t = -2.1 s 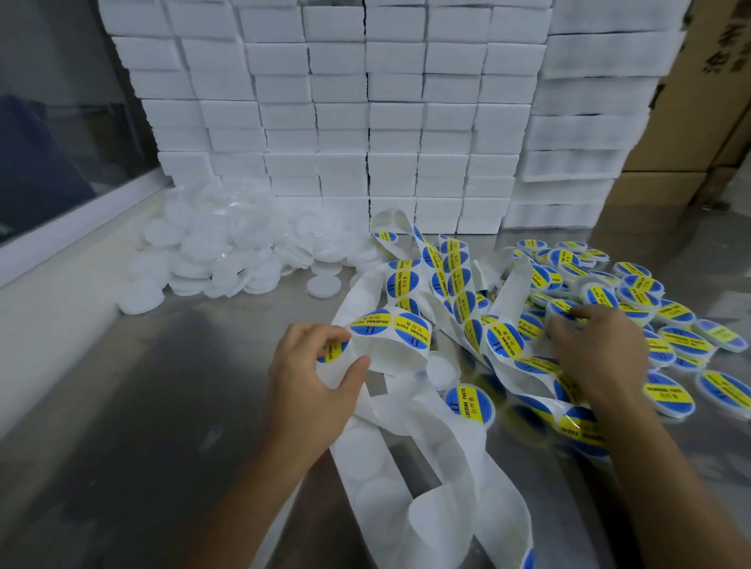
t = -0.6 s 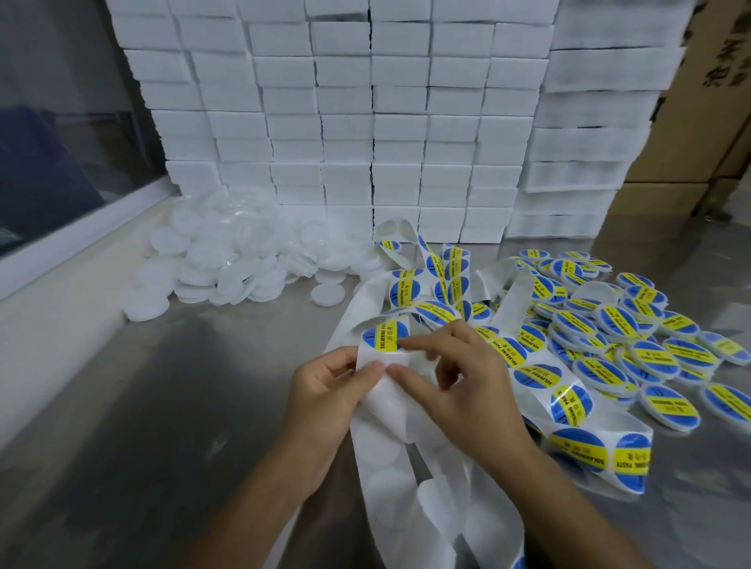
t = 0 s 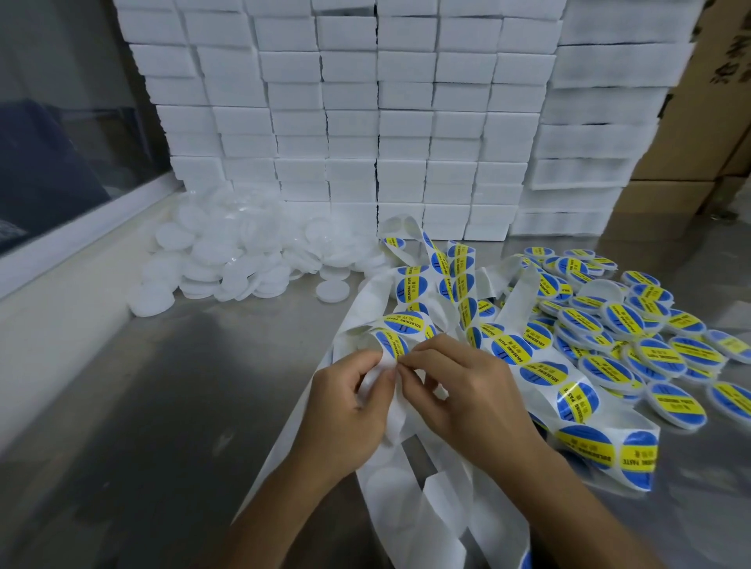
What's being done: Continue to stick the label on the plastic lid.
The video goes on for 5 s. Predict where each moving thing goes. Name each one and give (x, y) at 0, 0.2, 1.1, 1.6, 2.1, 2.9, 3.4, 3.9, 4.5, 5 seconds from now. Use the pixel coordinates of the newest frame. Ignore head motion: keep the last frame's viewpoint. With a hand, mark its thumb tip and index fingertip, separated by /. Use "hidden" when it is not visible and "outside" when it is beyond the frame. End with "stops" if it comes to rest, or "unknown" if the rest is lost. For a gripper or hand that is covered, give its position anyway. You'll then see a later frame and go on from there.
long backing strip of blue and yellow labels: (390, 370) (389, 371) (389, 372) (370, 405) stops
round white plastic lid: (332, 290) (332, 290) (332, 290) (332, 290) (338, 290) (404, 307) (410, 323) (396, 327) (381, 328) (388, 330)
round blue and yellow label: (391, 345) (393, 346) (447, 314) (447, 296) (444, 280) (437, 281) (428, 285) (428, 291) (458, 294) (413, 326)
left hand: (400, 365)/(405, 377) (396, 366)/(411, 387) (390, 366)/(373, 359) (310, 279)/(315, 282) (346, 302)/(335, 302) (410, 324)/(396, 301) (395, 326)/(374, 289) (375, 345)/(371, 324) (362, 337)/(360, 326) (369, 342)/(365, 328)
right hand: (404, 362)/(405, 364) (404, 362)/(410, 368) (465, 321)/(459, 328) (460, 320)/(460, 312) (460, 323)/(451, 303) (435, 328)/(433, 306) (430, 327)/(428, 337) (438, 324)/(434, 321) (474, 308)/(476, 305) (433, 332)/(434, 327)

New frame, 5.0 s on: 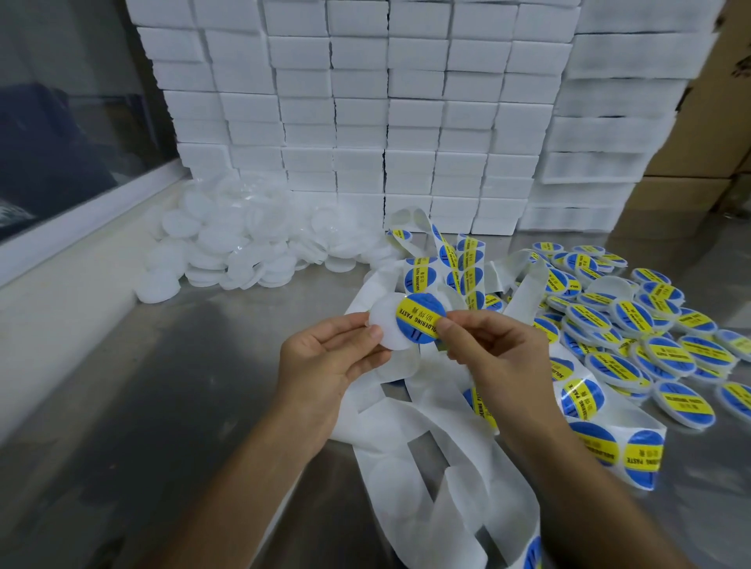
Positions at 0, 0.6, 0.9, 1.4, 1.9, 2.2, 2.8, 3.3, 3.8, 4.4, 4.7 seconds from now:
round white plastic lid: (395, 321) (404, 329) (402, 330) (410, 333) (411, 330) (418, 323) (417, 331) (425, 350) (409, 331) (418, 339) (408, 328)
round blue and yellow label: (420, 318) (408, 329) (404, 330) (412, 334) (413, 332) (419, 323) (420, 329) (428, 348) (409, 331) (418, 339) (408, 328)
left hand: (375, 333)/(371, 319) (389, 340)/(387, 326) (386, 339)/(382, 327) (396, 343)/(396, 327) (398, 347)/(393, 332) (404, 345)/(404, 318) (414, 353)/(415, 314) (413, 359)/(424, 325) (387, 332)/(403, 308) (402, 350)/(406, 321) (394, 343)/(398, 316)
right hand: (440, 324)/(441, 319) (428, 333)/(430, 329) (424, 336)/(426, 331) (426, 337)/(427, 336) (426, 331)/(445, 345) (410, 338)/(425, 301) (414, 340)/(415, 314) (420, 340)/(434, 350) (412, 351)/(422, 317) (445, 317)/(427, 350) (418, 340)/(426, 306)

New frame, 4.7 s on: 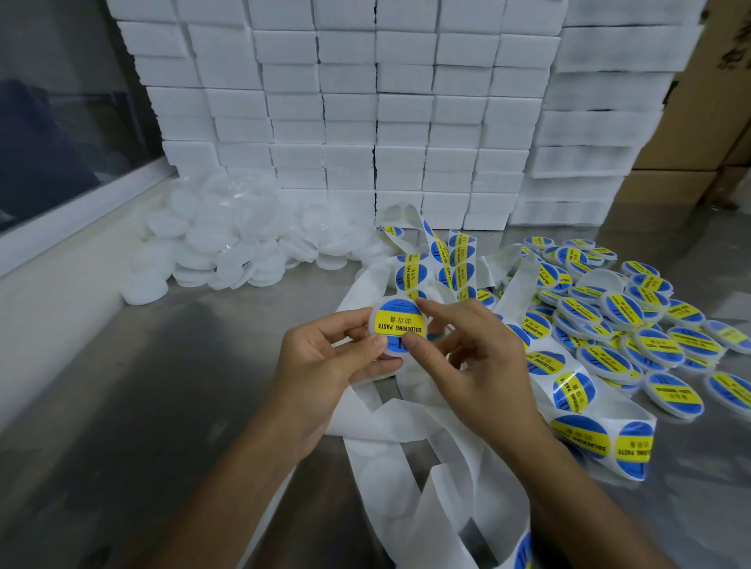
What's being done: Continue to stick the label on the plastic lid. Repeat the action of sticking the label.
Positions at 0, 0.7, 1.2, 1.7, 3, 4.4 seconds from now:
long backing strip of blue and yellow labels: (361, 405) (361, 405) (361, 405) (388, 345) (411, 372) (430, 352)
round white plastic lid: (398, 325) (501, 298) (580, 314) stops
round blue and yellow label: (398, 325) (501, 297) (580, 313) stops
left hand: (384, 341)/(389, 313) (353, 307)/(358, 306) (355, 343)/(345, 318) (348, 333)/(356, 323) (412, 363)/(408, 341) (414, 364)/(404, 351)
right hand: (410, 336)/(417, 303) (485, 310)/(503, 292) (564, 314)/(583, 311) (432, 324)/(435, 338) (411, 343)/(432, 297) (435, 342)/(434, 294)

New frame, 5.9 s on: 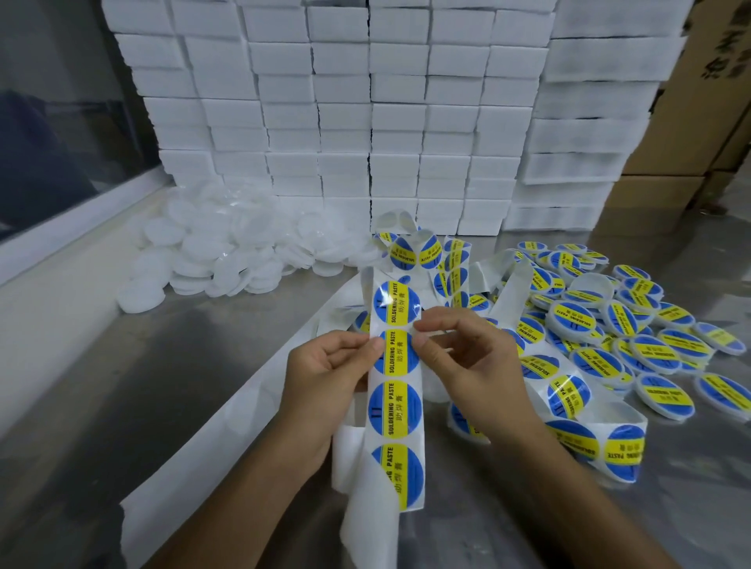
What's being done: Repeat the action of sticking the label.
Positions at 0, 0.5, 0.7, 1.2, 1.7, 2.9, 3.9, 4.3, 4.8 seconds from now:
long backing strip of blue and yellow labels: (395, 375) (397, 377) (398, 377) (398, 369) (417, 388) stops
round white plastic lid: hidden hidden hidden hidden hidden (281, 268) (389, 326) (384, 323) (391, 327)
round blue and yellow label: (395, 353) (403, 350) (403, 353) (424, 334) (459, 289) (445, 299) (424, 303) (434, 297) (397, 327)
left hand: (382, 344)/(379, 342) (398, 361)/(397, 342) (399, 359)/(399, 341) (390, 362)/(393, 346) (334, 303)/(341, 295) (287, 265)/(291, 266) (382, 337)/(365, 319) (370, 340)/(365, 323) (379, 341)/(372, 325)
right hand: (413, 338)/(414, 328) (401, 353)/(402, 333) (403, 351)/(403, 344) (432, 326)/(428, 324) (474, 300)/(477, 284) (458, 306)/(461, 301) (420, 329)/(434, 303) (455, 302)/(453, 302) (422, 325)/(420, 320)

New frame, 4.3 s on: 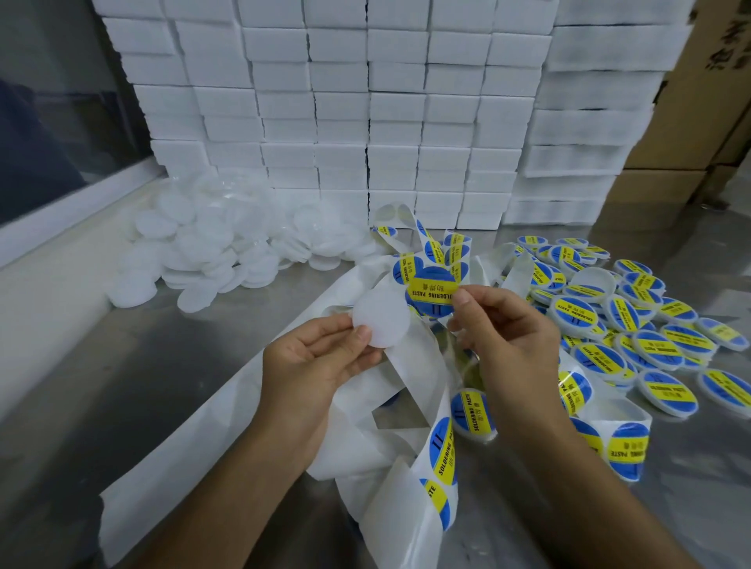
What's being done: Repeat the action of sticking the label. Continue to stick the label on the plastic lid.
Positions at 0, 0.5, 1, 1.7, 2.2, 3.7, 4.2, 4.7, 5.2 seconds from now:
long backing strip of blue and yellow labels: (417, 381) (417, 381) (417, 381) (417, 381) (417, 381) (417, 381) (417, 381) (417, 381) (391, 369)
round white plastic lid: (381, 318) (389, 322) (391, 325) (399, 323) (395, 327) (394, 349) (387, 334) (517, 289) (588, 305)
round blue and yellow label: (433, 291) (394, 322) (395, 325) (402, 323) (399, 326) (395, 349) (387, 334) (517, 287) (588, 304)
left hand: (367, 335)/(362, 318) (376, 336)/(369, 320) (380, 340)/(369, 320) (391, 345)/(384, 323) (388, 340)/(392, 310) (380, 341)/(382, 328) (367, 332)/(368, 322) (447, 411)/(390, 393) (402, 337)/(395, 373)
right hand: (455, 296)/(452, 296) (420, 319)/(419, 314) (415, 324)/(414, 319) (419, 319)/(424, 307) (406, 332)/(408, 319) (411, 331)/(408, 334) (377, 366)/(396, 302) (499, 304)/(515, 288) (571, 301)/(581, 295)

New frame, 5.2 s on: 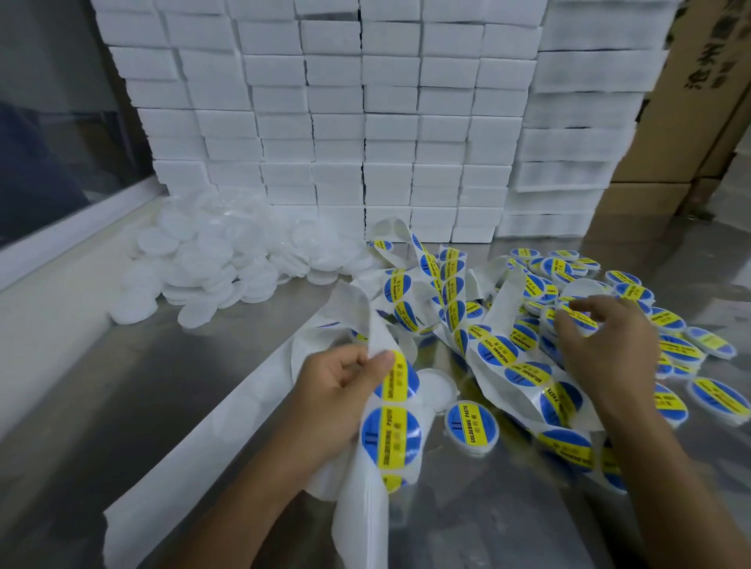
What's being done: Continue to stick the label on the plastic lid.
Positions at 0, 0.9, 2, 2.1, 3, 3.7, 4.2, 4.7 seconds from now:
long backing strip of blue and yellow labels: (387, 381) (420, 358) (383, 355) (384, 355) (374, 354) (389, 353) (368, 381) (368, 381)
round blue and yellow label: hidden (425, 353) (390, 327) (391, 329) (382, 345) (462, 298) (466, 275) (441, 296)
left hand: (398, 350)/(392, 385) (417, 392)/(400, 361) (390, 372)/(384, 344) (391, 378)/(384, 344) (383, 372)/(391, 353) (379, 371)/(386, 360) (257, 289)/(269, 291) (201, 314)/(203, 315)
right hand: (562, 312)/(571, 306) (420, 326)/(406, 331) (388, 363)/(392, 347) (391, 362)/(395, 350) (389, 362)/(389, 354) (476, 310)/(475, 314) (479, 301)/(483, 290) (462, 308)/(466, 293)

